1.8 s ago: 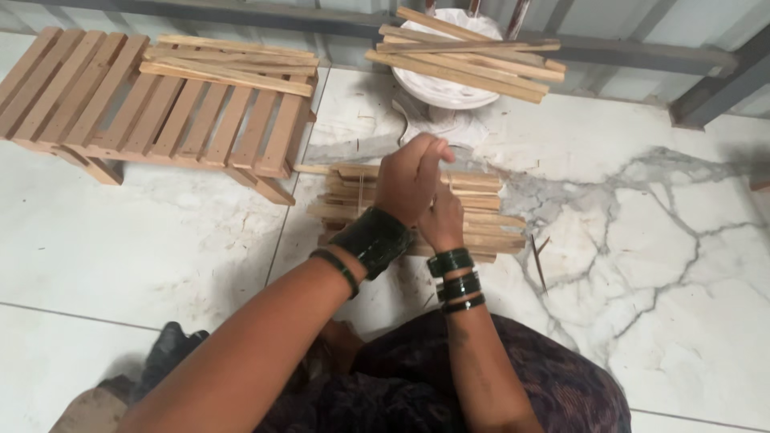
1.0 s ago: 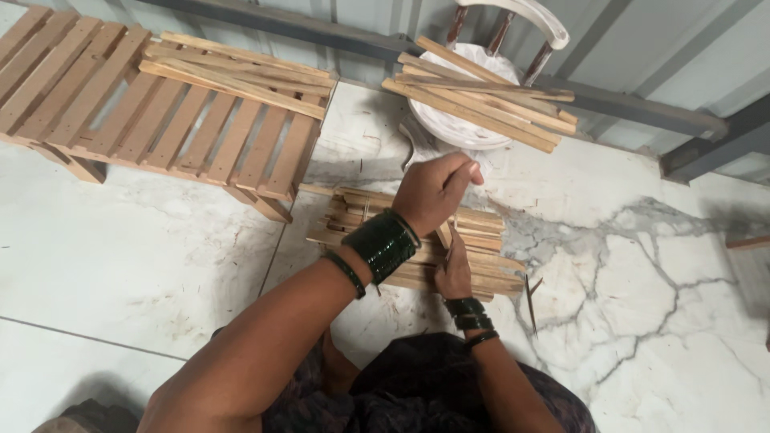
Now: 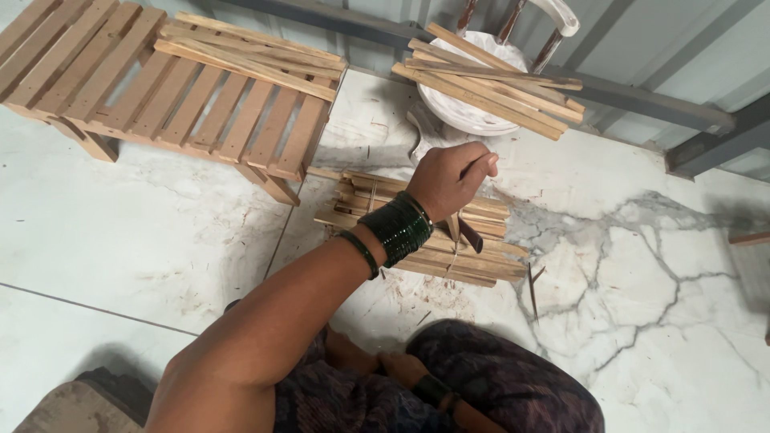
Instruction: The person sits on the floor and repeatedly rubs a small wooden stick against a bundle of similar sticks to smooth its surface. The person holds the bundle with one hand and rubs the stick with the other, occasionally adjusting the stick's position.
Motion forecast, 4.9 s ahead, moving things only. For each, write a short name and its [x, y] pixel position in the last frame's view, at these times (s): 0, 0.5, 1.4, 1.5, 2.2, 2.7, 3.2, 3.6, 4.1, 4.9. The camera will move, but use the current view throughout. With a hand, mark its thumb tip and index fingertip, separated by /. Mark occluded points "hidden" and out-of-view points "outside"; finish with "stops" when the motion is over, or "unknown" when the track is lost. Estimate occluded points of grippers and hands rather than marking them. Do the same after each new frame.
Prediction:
thin wooden stick: [452, 224] [453, 239] [431, 218] [419, 218] [381, 220] [386, 220] [391, 221] [393, 222] [401, 230] [391, 220]
dark brown sandpaper piece: [470, 236] [470, 236] [464, 226] [460, 224] [391, 201] [396, 197] [410, 213] [407, 213] [398, 206] [404, 206]
left hand: [494, 159]/[490, 168] [504, 187]/[501, 193] [431, 174]/[439, 194] [404, 170]/[415, 188] [376, 186]/[388, 197] [381, 186]/[392, 195] [377, 189]/[389, 198] [385, 192]/[396, 199] [397, 199]/[405, 203] [379, 188]/[391, 194]
right hand: [360, 366]/[363, 354] [368, 380]/[365, 366] [439, 250]/[449, 209] [444, 238]/[452, 209] [383, 243]/[387, 212] [390, 245]/[395, 211] [405, 239]/[412, 212] [404, 243]/[412, 214] [389, 246]/[392, 222] [405, 240]/[410, 210]

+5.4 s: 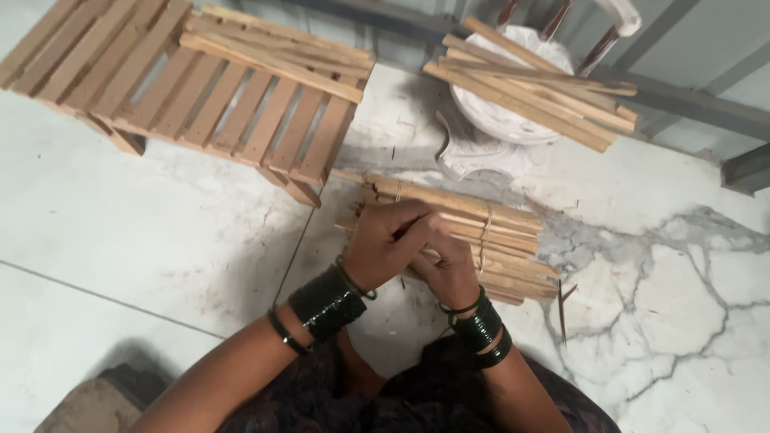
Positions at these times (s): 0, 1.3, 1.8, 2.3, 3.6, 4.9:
thin wooden stick: [430, 253] [419, 254] [429, 260] [426, 269] [423, 259] [432, 264]
dark brown sandpaper piece: hidden [441, 244] [444, 249] hidden [436, 267] hidden
left hand: [433, 224]/[440, 228] [408, 228]/[424, 243] [425, 255]/[430, 270] [432, 273]/[447, 268] [404, 260]/[443, 229] [417, 261]/[460, 244]
right hand: [412, 258]/[412, 237] [434, 258]/[443, 231] [441, 262]/[440, 231] [425, 274]/[416, 252] [435, 267]/[430, 236] [443, 241]/[436, 221]

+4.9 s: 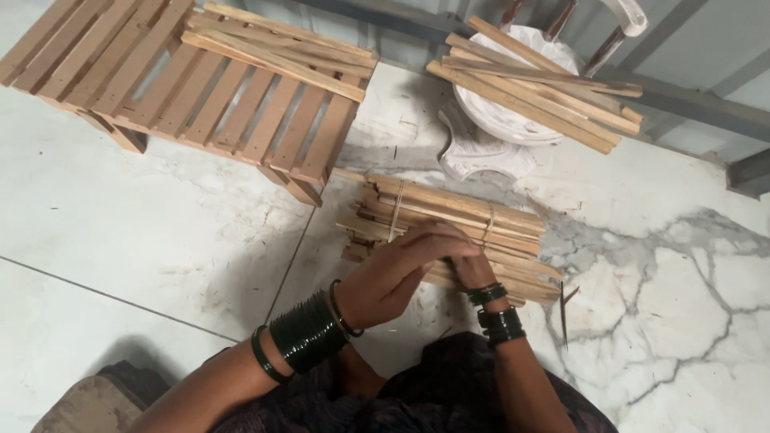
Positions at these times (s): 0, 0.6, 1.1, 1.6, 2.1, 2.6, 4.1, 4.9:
thin wooden stick: [436, 263] [421, 245] [411, 232] [419, 240] [425, 240] [415, 229] [409, 242] [415, 245]
dark brown sandpaper piece: hidden [449, 239] [441, 235] [435, 235] [442, 244] [432, 232] [427, 246] [439, 248]
left hand: [420, 260]/[464, 244] [401, 233]/[436, 212] [378, 213]/[405, 203] [405, 257]/[428, 201] [418, 248]/[436, 218] [399, 227]/[405, 209] [384, 228]/[389, 216] [373, 225]/[391, 206]
right hand: [445, 240]/[438, 220] [456, 249]/[443, 218] [446, 253]/[438, 216] [437, 254]/[431, 217] [440, 246]/[433, 221] [442, 252]/[436, 211] [439, 268]/[432, 234] [446, 273]/[438, 233]

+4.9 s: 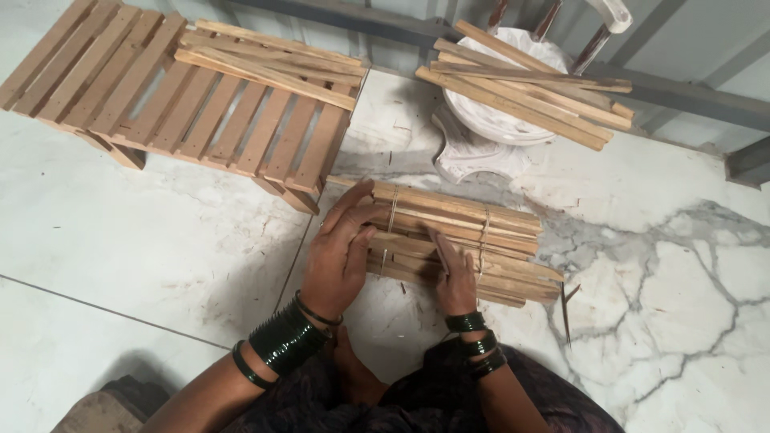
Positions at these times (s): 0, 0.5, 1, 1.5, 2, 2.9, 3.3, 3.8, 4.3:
dark brown sandpaper piece: [438, 249] [423, 247] [430, 247] [431, 248] [427, 244] [429, 241] [419, 244] stops
left hand: [367, 227]/[384, 208] [364, 232]/[394, 218] [385, 244]/[401, 210] [380, 238]/[381, 225] [377, 236]/[379, 223] [380, 241]/[369, 227] [383, 240]/[372, 229] [376, 237]/[370, 218] [374, 236]/[369, 213]
right hand: [446, 274]/[437, 234] [434, 268]/[426, 231] [428, 250]/[426, 218] [441, 265]/[433, 230] [442, 266]/[429, 229] [442, 262]/[428, 224] [435, 270]/[426, 229] [435, 266]/[425, 227] [437, 263]/[424, 225]

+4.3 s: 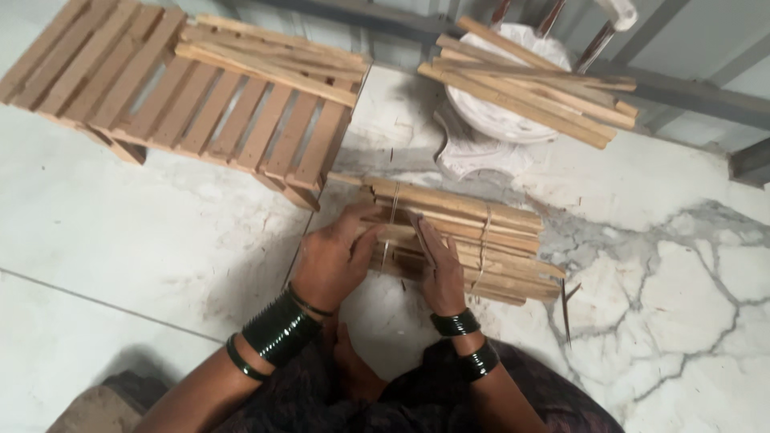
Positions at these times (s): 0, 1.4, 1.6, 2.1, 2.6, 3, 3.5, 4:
thin wooden stick: [401, 233] [397, 236] [405, 236] [404, 250] [394, 241] stops
left hand: [376, 228]/[371, 205] [373, 230]/[373, 210] [382, 236]/[385, 204] [386, 250]/[392, 225] [364, 235]/[358, 199] [350, 245]/[365, 208] [368, 242]/[357, 214] [362, 237]/[351, 210]
right hand: [438, 258]/[426, 219] [413, 247]/[416, 222] [416, 242]/[422, 222] [418, 259]/[425, 226] [429, 275]/[423, 234] [429, 271]/[429, 234] [431, 273]/[427, 235] [434, 271]/[420, 235]

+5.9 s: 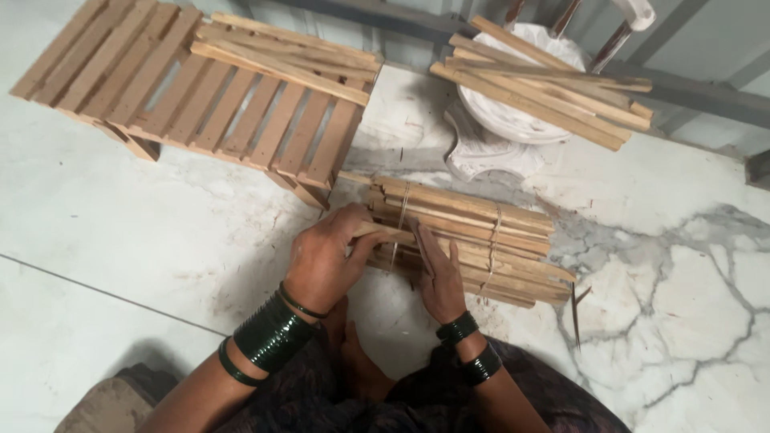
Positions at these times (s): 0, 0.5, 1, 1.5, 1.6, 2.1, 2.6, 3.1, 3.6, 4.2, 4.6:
thin wooden stick: [392, 235] [401, 236] [406, 243] [402, 241] stops

